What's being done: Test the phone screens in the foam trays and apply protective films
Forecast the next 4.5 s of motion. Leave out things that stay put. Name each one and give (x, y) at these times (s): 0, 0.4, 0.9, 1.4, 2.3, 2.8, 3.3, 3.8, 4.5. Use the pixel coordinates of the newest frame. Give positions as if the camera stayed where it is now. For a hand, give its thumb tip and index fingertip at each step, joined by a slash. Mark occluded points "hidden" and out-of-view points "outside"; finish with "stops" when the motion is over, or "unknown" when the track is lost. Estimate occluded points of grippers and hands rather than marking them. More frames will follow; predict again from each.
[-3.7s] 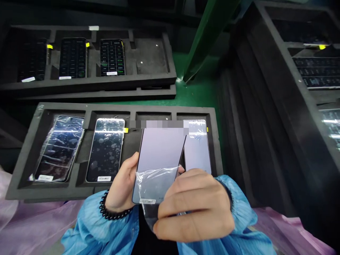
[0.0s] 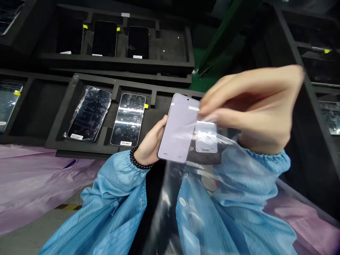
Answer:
smartphone with white label: (179, 128) (178, 129) (179, 128) (179, 129) (178, 130) (177, 130) (171, 123) stops
clear protective film: hidden (176, 136) (194, 116) (180, 158) (178, 132) (177, 132) (170, 124) stops

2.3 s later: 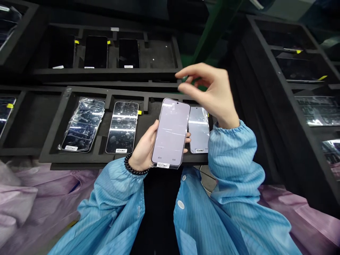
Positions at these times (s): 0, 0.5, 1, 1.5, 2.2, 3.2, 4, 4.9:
smartphone with white label: (172, 132) (171, 133) (164, 126) stops
clear protective film: (171, 135) (170, 135) (163, 128) (163, 128) (163, 128) (163, 128) (163, 128) (164, 125)
left hand: (160, 120)/(186, 125) (168, 131)/(175, 121) (144, 153)/(158, 134) (150, 162)/(156, 140) (150, 162)/(157, 139) (147, 163)/(155, 138) (148, 163)/(155, 136) (153, 138)/(159, 122)
right hand: (177, 87)/(177, 80) (193, 112)/(185, 100) (218, 154)/(204, 148) (208, 155)/(198, 144) (208, 156)/(197, 145) (211, 157)/(205, 140) (215, 159)/(205, 142) (215, 129)/(209, 124)

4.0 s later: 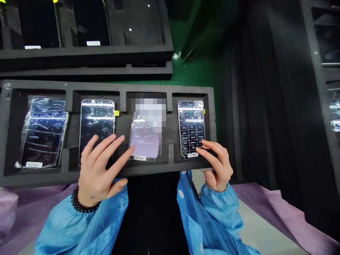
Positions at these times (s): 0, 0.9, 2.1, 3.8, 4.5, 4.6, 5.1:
smartphone with white label: (147, 132) (147, 130) (164, 115) stops
clear protective film: (146, 133) (147, 130) (164, 115) stops
black four-slot foam tray: (121, 130) (121, 130) (121, 130) (131, 129) (143, 130) stops
left hand: (127, 181)/(134, 147) (130, 152)/(139, 128) (131, 160)/(138, 137) (4, 140)/outside (44, 173)/(34, 144) (71, 168)/(75, 144) (89, 161)/(92, 138)
right hand: (208, 171)/(197, 149) (211, 132)/(204, 124) (210, 142)/(204, 134) (194, 165)/(179, 148) (141, 137)/(136, 131) (136, 135)/(134, 128) (139, 135)/(125, 128)

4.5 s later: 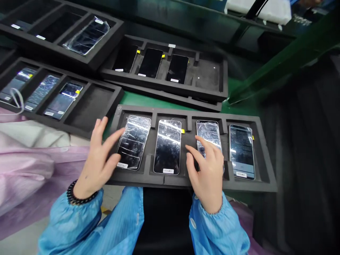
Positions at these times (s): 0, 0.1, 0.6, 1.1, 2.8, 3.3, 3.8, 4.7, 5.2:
left hand: (121, 153)/(124, 131) (135, 156)/(144, 140) (146, 156)/(149, 140) (147, 154)/(149, 140) (104, 147)/(113, 125) (114, 150)/(122, 130) (119, 145)/(127, 127) (123, 142)/(123, 121) (115, 151)/(127, 139)
right hand: (190, 154)/(186, 147) (186, 150)/(183, 144) (186, 151)/(176, 141) (182, 152)/(178, 141) (186, 181)/(176, 154) unknown

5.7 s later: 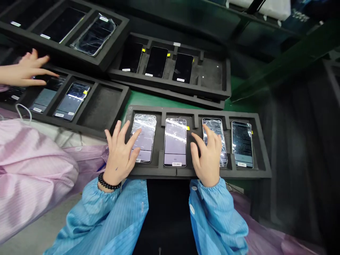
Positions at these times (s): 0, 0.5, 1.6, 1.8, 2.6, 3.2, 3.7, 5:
left hand: (139, 146)/(143, 129) (158, 133)/(158, 127) (154, 138)/(155, 137) (155, 136)/(155, 137) (136, 146)/(142, 133) (142, 136)/(148, 124) (136, 139)/(139, 119) (124, 178)/(128, 156)
right hand: (191, 143)/(190, 134) (192, 136)/(185, 129) (197, 143)/(183, 137) (196, 143)/(182, 139) (182, 147)/(180, 133) (185, 138)/(183, 128) (192, 140)/(190, 127) (175, 174)/(165, 160)

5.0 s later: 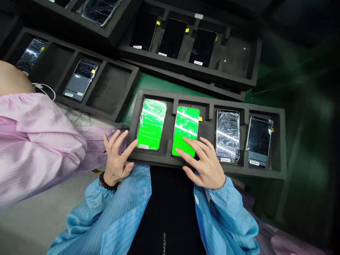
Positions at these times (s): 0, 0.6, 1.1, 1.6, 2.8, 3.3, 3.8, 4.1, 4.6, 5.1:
smartphone with yellow tab: (186, 132) (186, 132) (186, 132) (186, 132) (193, 134) (196, 162) (212, 149) (203, 143) (199, 142) (197, 141)
left hand: (133, 163)/(137, 142) (133, 164)/(136, 141) (133, 163)/(135, 140) (138, 147)/(144, 124) (168, 126)/(189, 122) (186, 150)/(218, 173) (204, 139)/(238, 162) (193, 135)/(219, 142) (189, 135)/(211, 137) (185, 133)/(204, 132)
right hand: (183, 164)/(175, 150) (184, 166)/(178, 147) (185, 165)/(179, 146) (199, 149)/(194, 140) (215, 137)/(205, 130) (226, 163)/(211, 153) (244, 152)/(219, 143) (229, 151)/(217, 152) (224, 148)/(218, 155) (201, 160)/(203, 141)

